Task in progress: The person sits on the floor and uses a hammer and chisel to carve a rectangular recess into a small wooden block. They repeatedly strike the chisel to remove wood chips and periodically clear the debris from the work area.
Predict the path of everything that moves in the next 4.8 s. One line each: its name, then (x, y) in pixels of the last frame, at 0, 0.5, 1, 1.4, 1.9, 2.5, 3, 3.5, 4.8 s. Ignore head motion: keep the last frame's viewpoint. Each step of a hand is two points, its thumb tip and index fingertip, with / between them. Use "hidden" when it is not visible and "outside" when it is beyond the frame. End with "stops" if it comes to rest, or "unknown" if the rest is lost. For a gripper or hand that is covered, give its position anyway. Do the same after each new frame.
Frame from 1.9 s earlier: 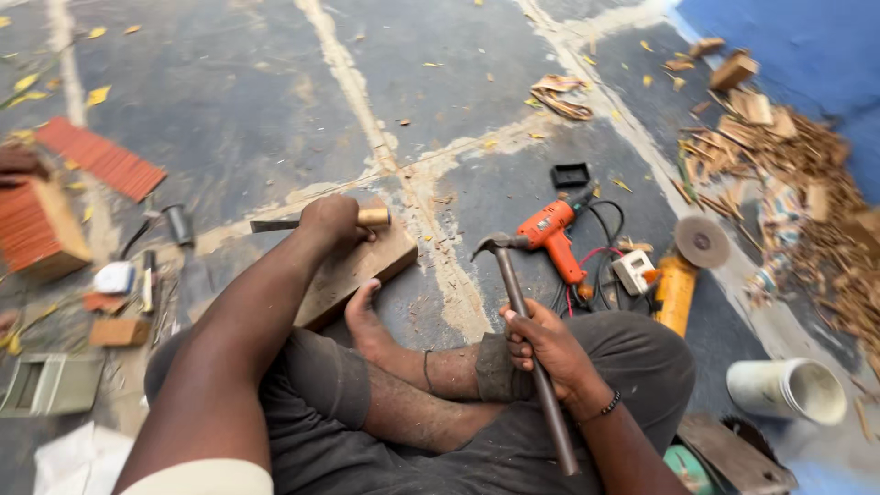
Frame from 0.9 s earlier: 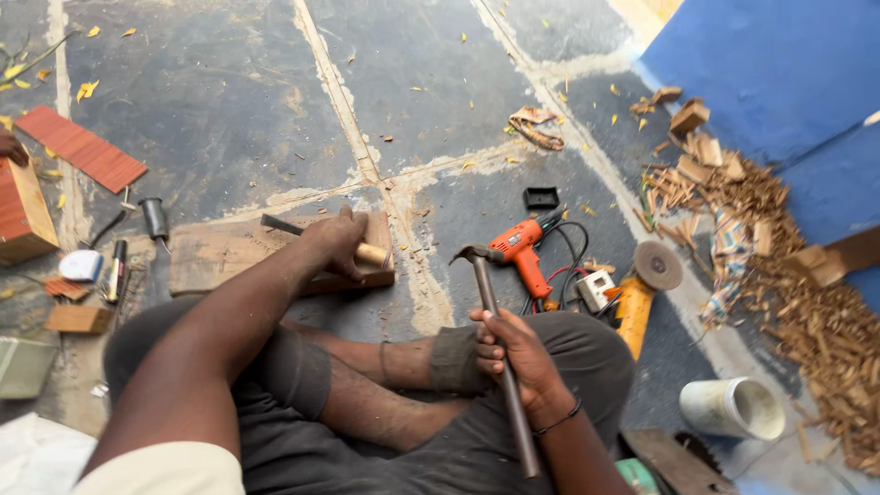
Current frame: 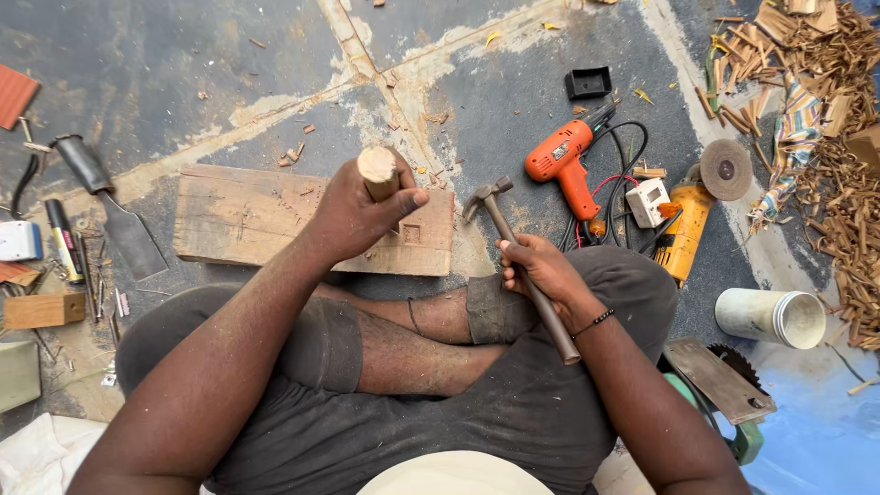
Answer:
claw hammer with metal handle: (520, 264) (531, 242) (528, 239) (492, 229) (462, 223) (462, 223) (462, 223) (462, 223) (522, 154)
chisel with wooden handle: (382, 190) (392, 181) (386, 220) (393, 199) (402, 175) (385, 179) (373, 187) (367, 193) (401, 166)
left hand: (428, 195)/(410, 194) (415, 209)/(401, 201) (412, 235)/(414, 225) (400, 199)/(396, 188) (393, 187)/(401, 180) (392, 190)/(393, 173) (385, 190)/(390, 183) (382, 192)/(386, 184) (400, 223)/(392, 214)
right hand: (499, 244)/(501, 249) (522, 244)/(515, 245) (524, 236)/(517, 234) (459, 264)/(474, 207) (421, 285)/(418, 237) (421, 296)/(430, 267) (409, 296)/(407, 249) (409, 293)/(408, 258) (510, 190)/(522, 174)

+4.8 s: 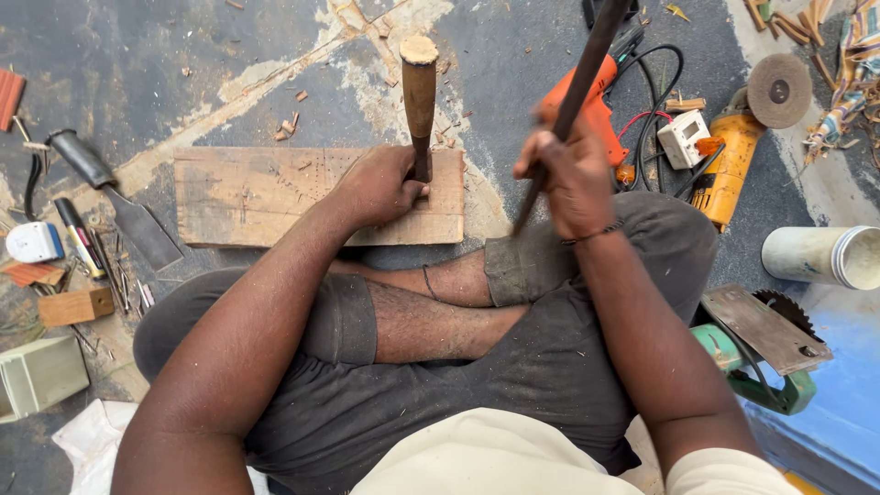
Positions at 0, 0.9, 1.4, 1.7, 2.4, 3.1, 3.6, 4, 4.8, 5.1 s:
claw hammer with metal handle: (576, 96) (545, 27) (542, 1) outside (528, 81) (502, 97) (519, 93) (533, 97) stops
chisel with wooden handle: (419, 127) (418, 127) (423, 129) (423, 127) (445, 125) (400, 111) (388, 127) (353, 77) (341, 59) (354, 23)
left hand: (425, 189)/(415, 180) (422, 186)/(415, 167) (429, 186)/(423, 164) (428, 186)/(419, 167) (425, 166)/(432, 161) (417, 172)/(414, 162) (378, 196)/(372, 179) (350, 139)/(347, 130) (347, 89)/(360, 94) (363, 77)/(375, 91)
right hand: (545, 141)/(557, 121) (538, 54)/(554, 23) (546, 25)/(554, 21) (556, 3)/(554, 8) (525, 61)/(520, 65) (497, 96)/(499, 85) (507, 106)/(506, 87) (531, 135)/(526, 115) (520, 142)/(511, 129) (516, 146)/(507, 132)

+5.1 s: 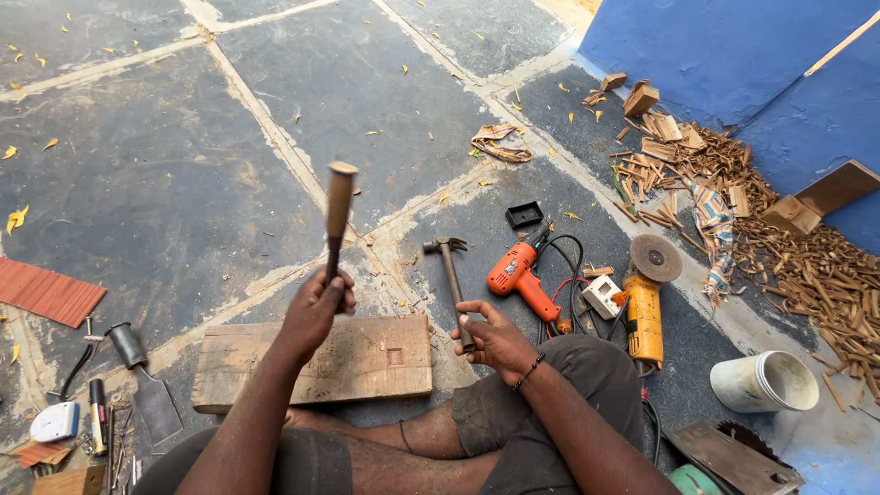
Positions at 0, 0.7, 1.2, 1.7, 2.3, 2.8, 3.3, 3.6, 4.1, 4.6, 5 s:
claw hammer with metal handle: (455, 287) (454, 287) (457, 285) (458, 279) (459, 279) (466, 285) (466, 282) (465, 278) (466, 277) (501, 198) (565, 239)
chisel with wooden handle: (334, 245) (341, 279) (310, 265) (346, 274) (355, 285) (348, 276) (339, 275) (349, 274) (360, 297) (359, 294) (390, 310)
left hand: (340, 280)/(350, 288) (344, 299)/(352, 302) (340, 278)/(343, 269) (361, 282)/(369, 276) (379, 287)/(373, 282) (374, 293)/(358, 293) (359, 307)/(348, 297) (357, 309)/(352, 298) (392, 324)/(395, 313) (388, 322)/(399, 312) (401, 344)/(409, 336)
right hand: (464, 320)/(459, 309) (464, 320)/(457, 310) (472, 309)/(470, 297) (484, 297)/(479, 284) (483, 291)/(479, 284) (489, 295)/(486, 293) (485, 292)/(476, 296) (483, 292)/(478, 292) (477, 296)/(478, 302) (492, 288)/(494, 267) (516, 270)/(515, 287)

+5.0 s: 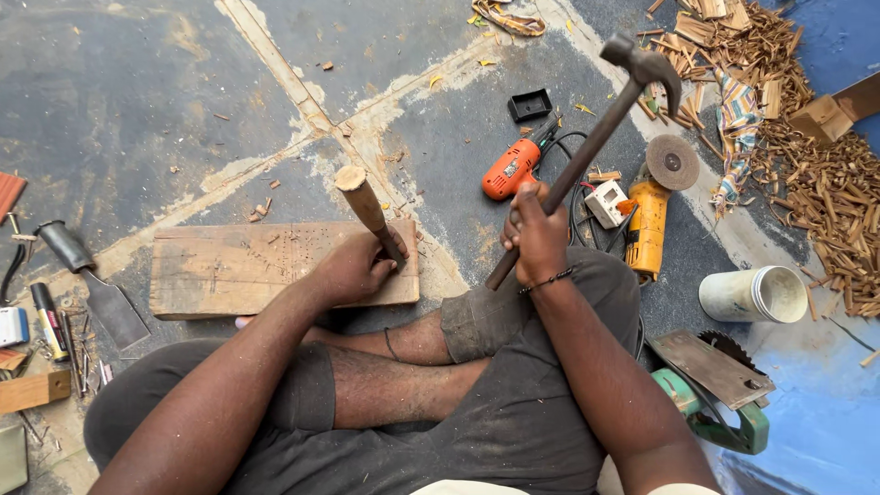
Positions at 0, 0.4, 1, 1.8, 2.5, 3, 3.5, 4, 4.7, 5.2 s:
claw hammer with metal handle: (584, 154) (569, 162) (541, 161) (539, 275) (550, 213) (516, 249) (510, 250) (580, 209) (558, 242) (562, 218)
chisel with wooden handle: (377, 226) (375, 228) (382, 233) (395, 261) (389, 245) (392, 233) (394, 234) (413, 240) (417, 234) (360, 192)
left hand: (390, 263)/(398, 255) (395, 266)/(398, 255) (397, 267)/(402, 261) (400, 267)/(401, 262) (390, 255)/(393, 247) (389, 261)/(399, 254) (388, 258)/(390, 255) (393, 261)/(400, 252) (392, 261)/(400, 252) (383, 232)/(388, 226)
right hand: (524, 187)/(520, 206) (521, 185)/(515, 206) (499, 195)/(502, 211) (572, 302)/(593, 291) (522, 274)/(525, 284) (510, 264)/(507, 277) (506, 263)/(500, 277) (539, 276)/(537, 279) (563, 284)/(579, 276) (566, 273)/(564, 276)

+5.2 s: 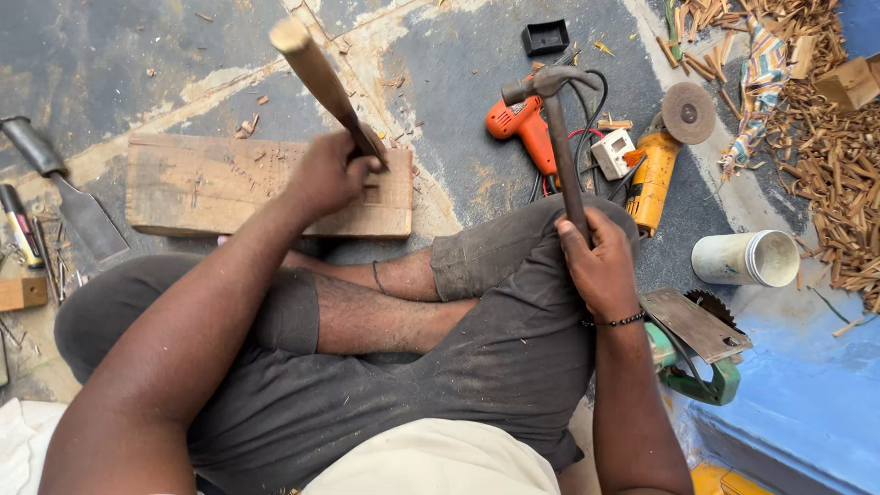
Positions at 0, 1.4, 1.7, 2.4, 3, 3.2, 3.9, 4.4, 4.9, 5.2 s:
claw hammer with metal handle: (564, 165) (528, 149) (570, 187) (701, 142) (548, 163) (545, 190) (453, 271) stops
chisel with wooden handle: (346, 117) (402, 164) (365, 131) (413, 153) (391, 131) (352, 110) (355, 116) (364, 124) (321, 144) (314, 169)
left hand: (370, 164)/(376, 159) (390, 186)/(393, 181) (386, 171)/(393, 166) (395, 187)/(397, 178) (391, 174)/(394, 169) (375, 165)/(375, 154) (377, 176)/(373, 165) (380, 184)/(375, 173) (329, 178)/(334, 182) (312, 192)/(322, 202)
right hand: (560, 224)/(557, 228) (565, 198)/(581, 185) (560, 216)/(546, 227) (638, 205)/(611, 205) (541, 218)/(541, 226) (538, 220)/(530, 224) (497, 237)/(489, 224) (487, 246)/(493, 242) (503, 279)/(505, 268) (524, 284)/(522, 278)

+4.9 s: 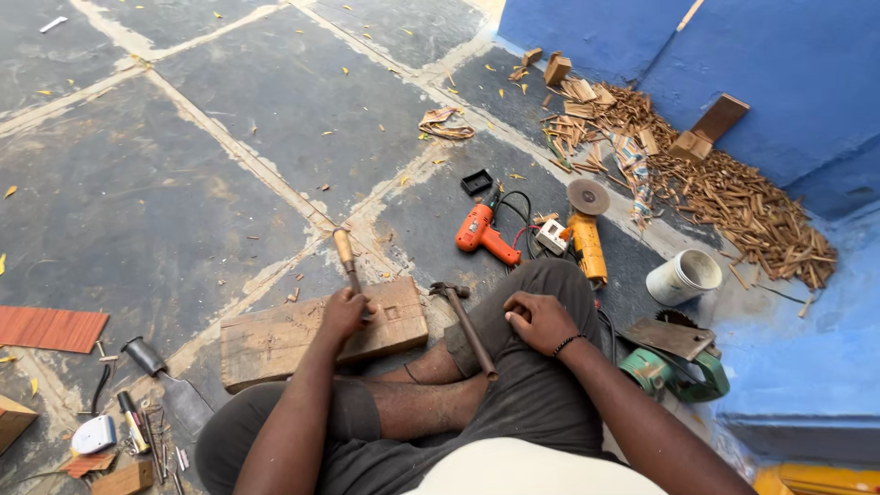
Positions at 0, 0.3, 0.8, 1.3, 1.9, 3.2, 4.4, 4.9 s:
claw hammer with metal handle: (469, 327) (469, 327) (469, 327) (469, 327) (395, 350) (427, 330) (415, 327) (405, 312)
chisel with wooden handle: (352, 275) (351, 293) (359, 300) (368, 273) (326, 291) (348, 288) (346, 286) hidden
left hand: (363, 297)/(367, 300) (354, 308)/(362, 316) (361, 310)/(370, 318) (368, 282)/(377, 290) (333, 319)/(338, 327) (364, 327)/(349, 340) (371, 315)/(354, 321) unknown
right hand: (509, 314)/(508, 307) (525, 312)/(523, 310) (513, 316)/(515, 307) (460, 353)/(461, 341) (390, 377)/(390, 381) (434, 285)/(439, 276) (409, 357)/(412, 333) (400, 345)/(398, 331)

